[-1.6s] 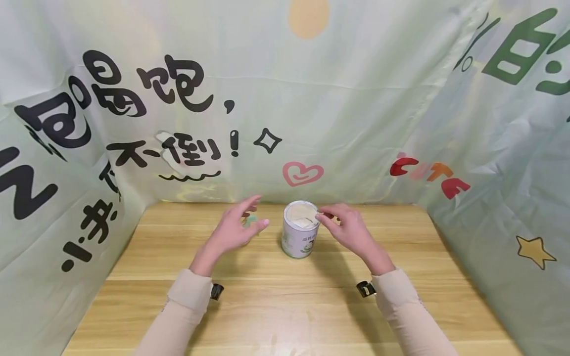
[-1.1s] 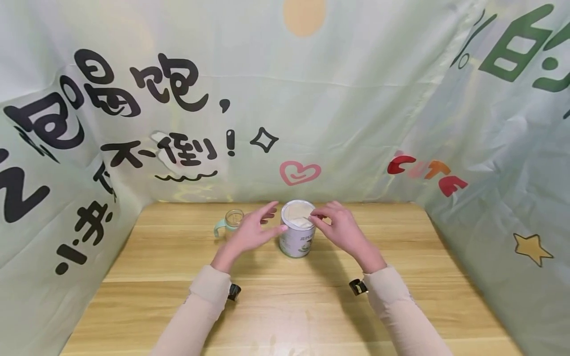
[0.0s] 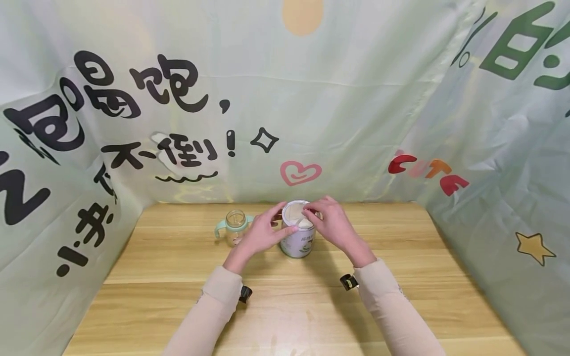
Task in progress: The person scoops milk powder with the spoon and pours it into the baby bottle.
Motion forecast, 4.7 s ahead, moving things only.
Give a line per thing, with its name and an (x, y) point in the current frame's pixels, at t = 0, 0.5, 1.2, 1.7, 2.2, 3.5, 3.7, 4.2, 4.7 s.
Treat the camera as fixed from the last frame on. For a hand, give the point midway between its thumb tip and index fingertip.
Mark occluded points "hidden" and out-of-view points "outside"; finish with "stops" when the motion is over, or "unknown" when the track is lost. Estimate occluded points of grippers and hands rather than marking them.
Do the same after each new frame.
white plastic measuring spoon: (302, 220) (304, 216) (303, 220) (304, 220) (307, 218) (311, 210) (310, 208) (297, 203) (282, 205)
right hand: (307, 212) (312, 209) (308, 214) (307, 217) (314, 207) (334, 203) (334, 200) (320, 198) (305, 200)

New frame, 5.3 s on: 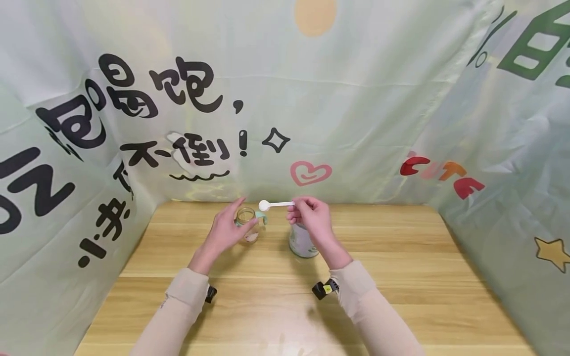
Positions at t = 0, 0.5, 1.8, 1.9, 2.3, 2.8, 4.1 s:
white plastic measuring spoon: (276, 205) (265, 205) (256, 210) stops
right hand: (297, 201) (283, 201) (272, 209) stops

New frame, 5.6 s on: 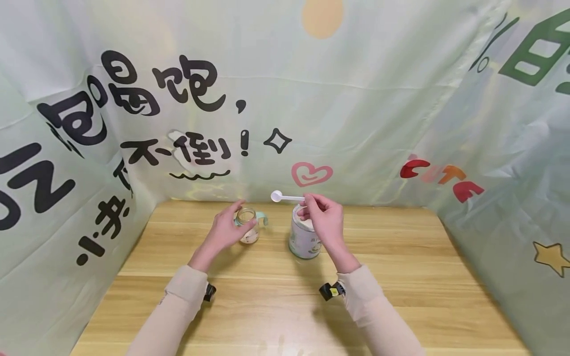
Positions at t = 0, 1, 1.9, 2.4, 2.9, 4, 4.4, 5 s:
white plastic measuring spoon: (288, 198) (312, 199) (323, 208) (321, 214) (317, 215) (315, 219) stops
left hand: (255, 210) (270, 205) (297, 216) (303, 215) stops
right hand: (308, 196) (336, 196) (346, 205) (341, 212) (332, 214) (324, 218) stops

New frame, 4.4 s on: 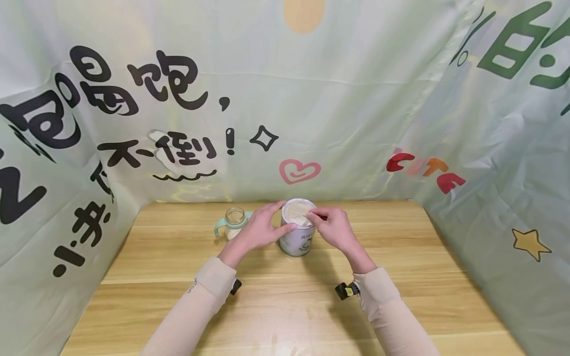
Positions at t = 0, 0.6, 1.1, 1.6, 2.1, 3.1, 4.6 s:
right hand: (312, 215) (311, 215) (311, 216) (310, 216) (315, 211) (328, 205) (332, 204)

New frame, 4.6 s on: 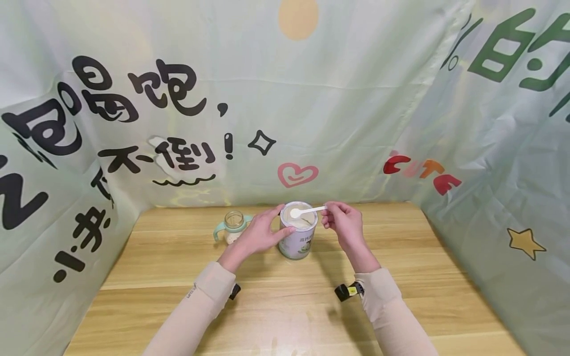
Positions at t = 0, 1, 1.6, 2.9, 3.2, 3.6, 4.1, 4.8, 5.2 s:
white plastic measuring spoon: (307, 211) (301, 206) (289, 205) (268, 204) (262, 205) (259, 205) (255, 206) (249, 206) (248, 207)
left hand: (293, 217) (286, 212) (274, 209) (251, 209) (245, 210) (244, 213) (244, 214) (241, 218) (240, 219)
right hand: (330, 206) (324, 201) (313, 199) (290, 197) (283, 197) (278, 198) (273, 199) (266, 200) (264, 201)

